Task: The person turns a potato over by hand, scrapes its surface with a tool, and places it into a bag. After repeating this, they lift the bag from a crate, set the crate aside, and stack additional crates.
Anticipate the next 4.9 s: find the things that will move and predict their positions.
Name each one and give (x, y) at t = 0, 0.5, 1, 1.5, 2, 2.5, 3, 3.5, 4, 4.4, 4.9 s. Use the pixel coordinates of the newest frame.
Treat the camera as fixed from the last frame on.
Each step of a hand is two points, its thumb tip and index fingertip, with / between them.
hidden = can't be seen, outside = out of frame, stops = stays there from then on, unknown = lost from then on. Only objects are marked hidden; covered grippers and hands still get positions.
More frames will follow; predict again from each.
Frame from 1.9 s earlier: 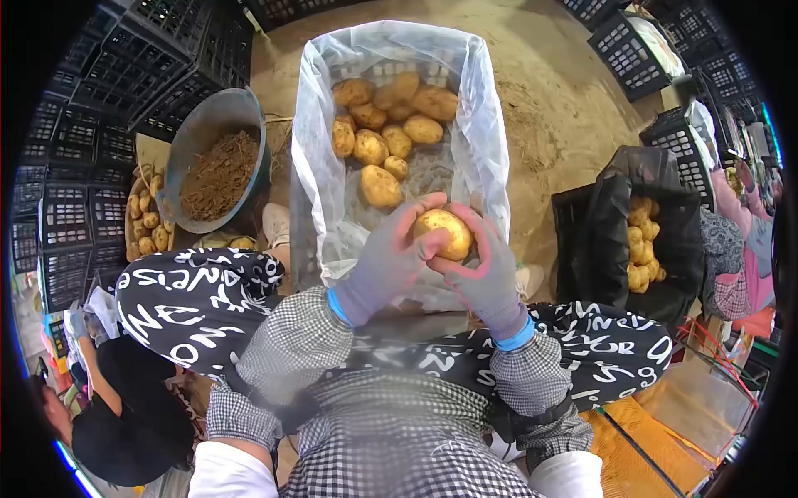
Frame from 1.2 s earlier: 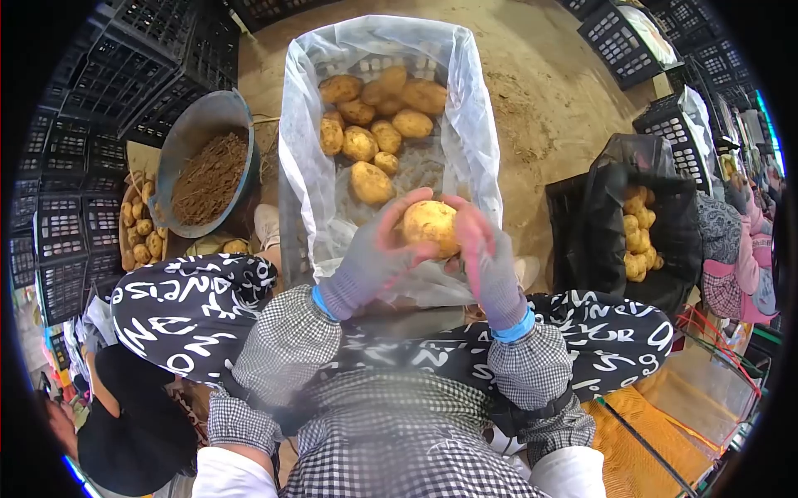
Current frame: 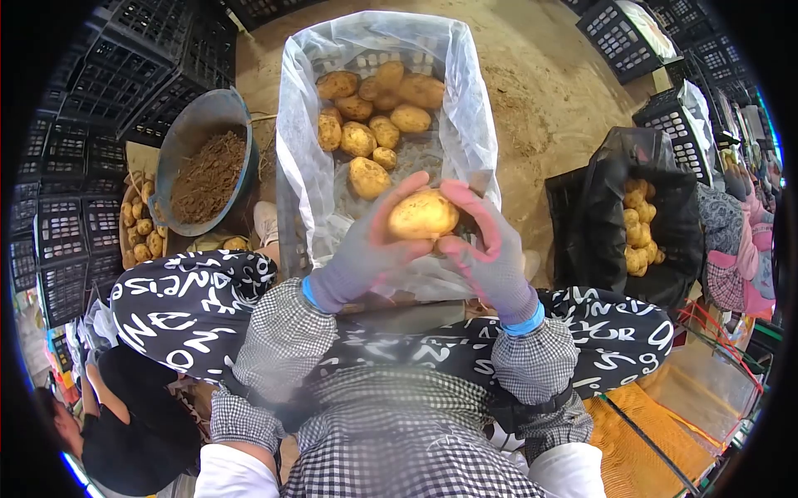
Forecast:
small round yellow potato: (423, 217) (434, 220) (508, 234) hidden hidden hidden hidden hidden hidden hidden hidden
large oblong yellow potato: (368, 177) (368, 177) (368, 177) (390, 157) (451, 189) (431, 222) (429, 230) (429, 230) (432, 212) (432, 221) (435, 232)
left hand: (431, 248)/(425, 184) (425, 256)/(427, 186) (462, 237)/(452, 202) (379, 181)/(391, 167) (446, 235)/(447, 146) (410, 230)/(407, 179) (421, 250)/(416, 192) (424, 255)/(421, 193) (420, 244)/(403, 165) (402, 221)/(403, 174) (429, 264)/(423, 189)
right hand: (440, 242)/(450, 188) (443, 244)/(447, 184) (522, 222)/(506, 214) unknown

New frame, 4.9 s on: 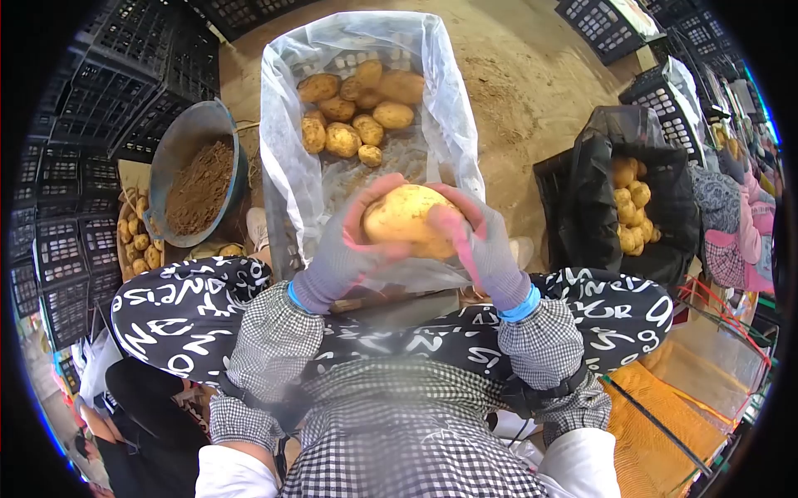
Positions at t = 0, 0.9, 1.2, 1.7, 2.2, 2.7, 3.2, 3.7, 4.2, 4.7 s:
large oblong yellow potato: (411, 220) (422, 235) (411, 217) (403, 199) (544, 180) hidden hidden hidden hidden hidden
oval yellow potato: (393, 115) (393, 115) (393, 115) (393, 115) (393, 115) (399, 111) (427, 129) (403, 217) (408, 230) (406, 205)
small knife with green cord: hidden hidden (454, 260) (477, 171) (518, 241) (609, 193) hidden hidden hidden hidden
left hand: (409, 252)/(399, 180) (411, 259)/(406, 190) (411, 258)/(398, 173) (390, 227)/(377, 160) (376, 148)/(378, 125) (398, 122)/(404, 104) (435, 106)/(443, 106) (373, 195)/(383, 180) (371, 211)/(383, 199) (413, 224)/(390, 174)
right hand: (444, 207)/(430, 193) (446, 211)/(446, 204) (456, 205)/(428, 206) (446, 229)/(449, 169) (580, 187)/(540, 171) (631, 196)/(626, 179) (492, 172)/(503, 147) (399, 238)/(422, 181) (418, 219)/(418, 198) (411, 239)/(426, 171)

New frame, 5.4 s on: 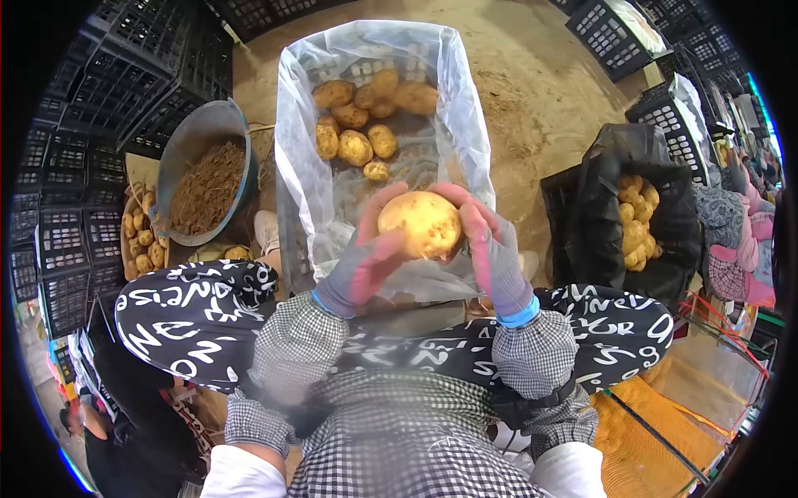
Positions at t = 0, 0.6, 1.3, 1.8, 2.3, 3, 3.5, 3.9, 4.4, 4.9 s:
oval yellow potato: (419, 225) (420, 231) (415, 211) (610, 188) hidden hidden hidden hidden hidden hidden
slender yellow potato: (383, 141) (383, 141) (383, 141) (383, 141) (399, 141) (450, 215) hidden hidden hidden hidden
large dirt-patched yellow potato: (354, 148) (354, 148) (354, 148) (354, 148) (354, 148) (354, 148) (354, 148) (354, 148) (355, 145) (439, 190)
small knife with green cord: hidden hidden (462, 228) (581, 225) (598, 187) (698, 271) (748, 344) (708, 258) (618, 160) hidden
left hand: (395, 233)/(402, 187) (387, 208)/(425, 214) (388, 200)/(396, 170) (426, 202)/(419, 189) (404, 153)/(396, 121) (446, 235)/(450, 178) (400, 139)/(406, 139) (390, 219)/(389, 208) (367, 153)/(377, 137) (442, 157)/(444, 149)
right hand: (464, 212)/(442, 190) (437, 229)/(444, 202) (433, 246)/(447, 183) (636, 195)/(609, 179) (619, 195)/(598, 171) (450, 241)/(475, 183) unknown

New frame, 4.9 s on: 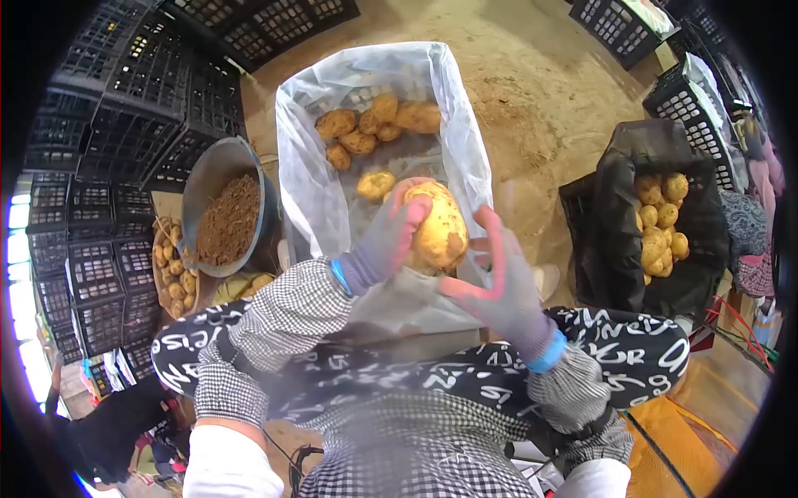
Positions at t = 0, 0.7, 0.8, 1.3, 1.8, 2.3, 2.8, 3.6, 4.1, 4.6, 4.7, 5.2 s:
large dirt-patched yellow potato: (435, 225) (420, 261) (418, 265) (415, 281) (419, 282) (405, 267) (412, 243) (409, 256) (419, 262) (418, 261) (420, 262) (412, 249)
small knife with green cord: hidden hidden hidden (481, 278) (487, 278) hidden hidden (466, 222) (451, 268) (439, 304) (441, 296) (454, 257)
left hand: (425, 201)/(433, 187) (381, 260)/(399, 242) (385, 262)/(398, 243) (388, 260)/(393, 250) (392, 263)/(399, 253) (368, 247)/(381, 246) (404, 284)/(379, 215) (393, 302)/(384, 229) (408, 302)/(398, 237) (408, 301)/(396, 237) (409, 301)/(397, 238) (401, 291)/(385, 231)
right hand: (455, 272)/(484, 213) (438, 270)/(434, 240) (411, 288)/(416, 246) (411, 278)/(413, 264) (419, 274)/(418, 258) (422, 258)/(419, 246) (427, 280)/(429, 234) (437, 275)/(448, 223) (446, 261)/(444, 236) (441, 265)/(443, 235) (442, 265)/(445, 233) (453, 265)/(450, 234)

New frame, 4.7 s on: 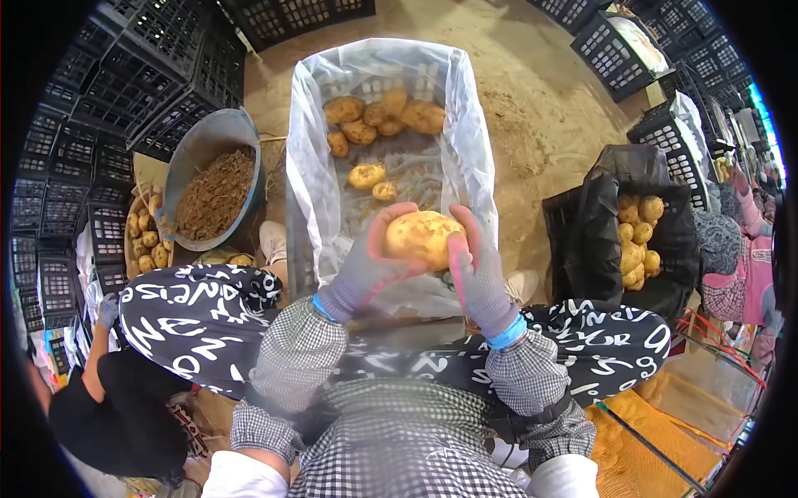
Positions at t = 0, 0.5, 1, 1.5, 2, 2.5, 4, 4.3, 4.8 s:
large dirt-patched yellow potato: (425, 240) (418, 229) (432, 256) (418, 230) (416, 224) (427, 240) (414, 233) (415, 228) (427, 241)
small knife with green cord: (452, 269) (464, 235) (470, 211) (496, 211) (466, 242) (459, 243) (452, 246) (487, 219) (496, 200)
left hand: (424, 268)/(413, 209) (419, 256)/(403, 201) (429, 279)/(426, 224) (412, 255)/(404, 198) (392, 247)/(399, 193) (412, 250)/(413, 203) (382, 222)/(421, 222) (389, 231)/(419, 219) (402, 227)/(442, 238)
right hand: (458, 236)/(459, 210) (464, 241)/(460, 214) (469, 230)/(455, 224) (505, 223)/(480, 231) (488, 246)/(467, 271) (480, 245)/(463, 275) (487, 236)/(478, 280) (484, 244)/(470, 237) (472, 236)/(476, 207)

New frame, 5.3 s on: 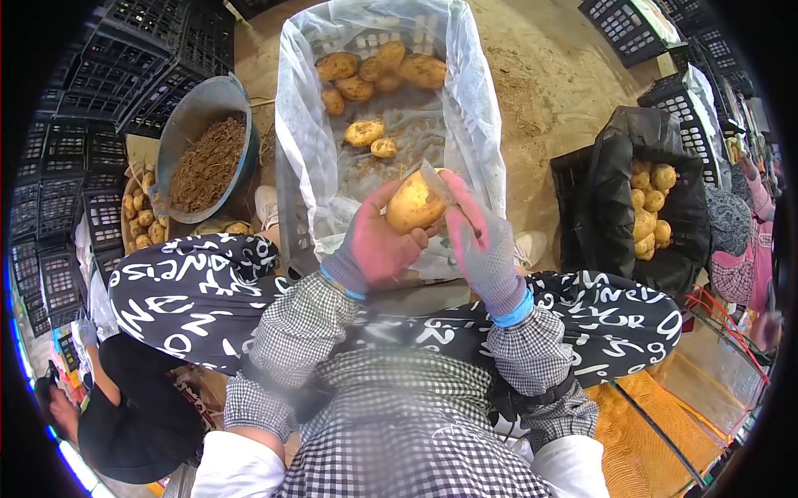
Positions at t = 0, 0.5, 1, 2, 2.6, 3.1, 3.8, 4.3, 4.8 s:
large dirt-patched yellow potato: (419, 202) (420, 179) (445, 196) (415, 195) (413, 201) (412, 204) (408, 202) (435, 200) (437, 217)
small knife with green cord: (439, 186) (485, 196) (466, 196) (425, 196) (428, 198) (412, 208) (438, 205) hidden hidden
left hand: (391, 189)/(421, 197) (421, 205)/(404, 156) (444, 247)/(416, 147) (431, 223)/(408, 161) (421, 228)/(408, 168) (419, 232)/(402, 177) (419, 234)/(400, 178) (439, 237)/(417, 164) (423, 205)/(430, 180)
right hand: (455, 212)/(449, 176) (486, 190)/(487, 163) (475, 233)/(466, 156) (437, 214)/(430, 182) (430, 223)/(425, 192) (421, 227)/(415, 197) (442, 214)/(441, 177) (434, 234)/(451, 172) (423, 246)/(444, 179)

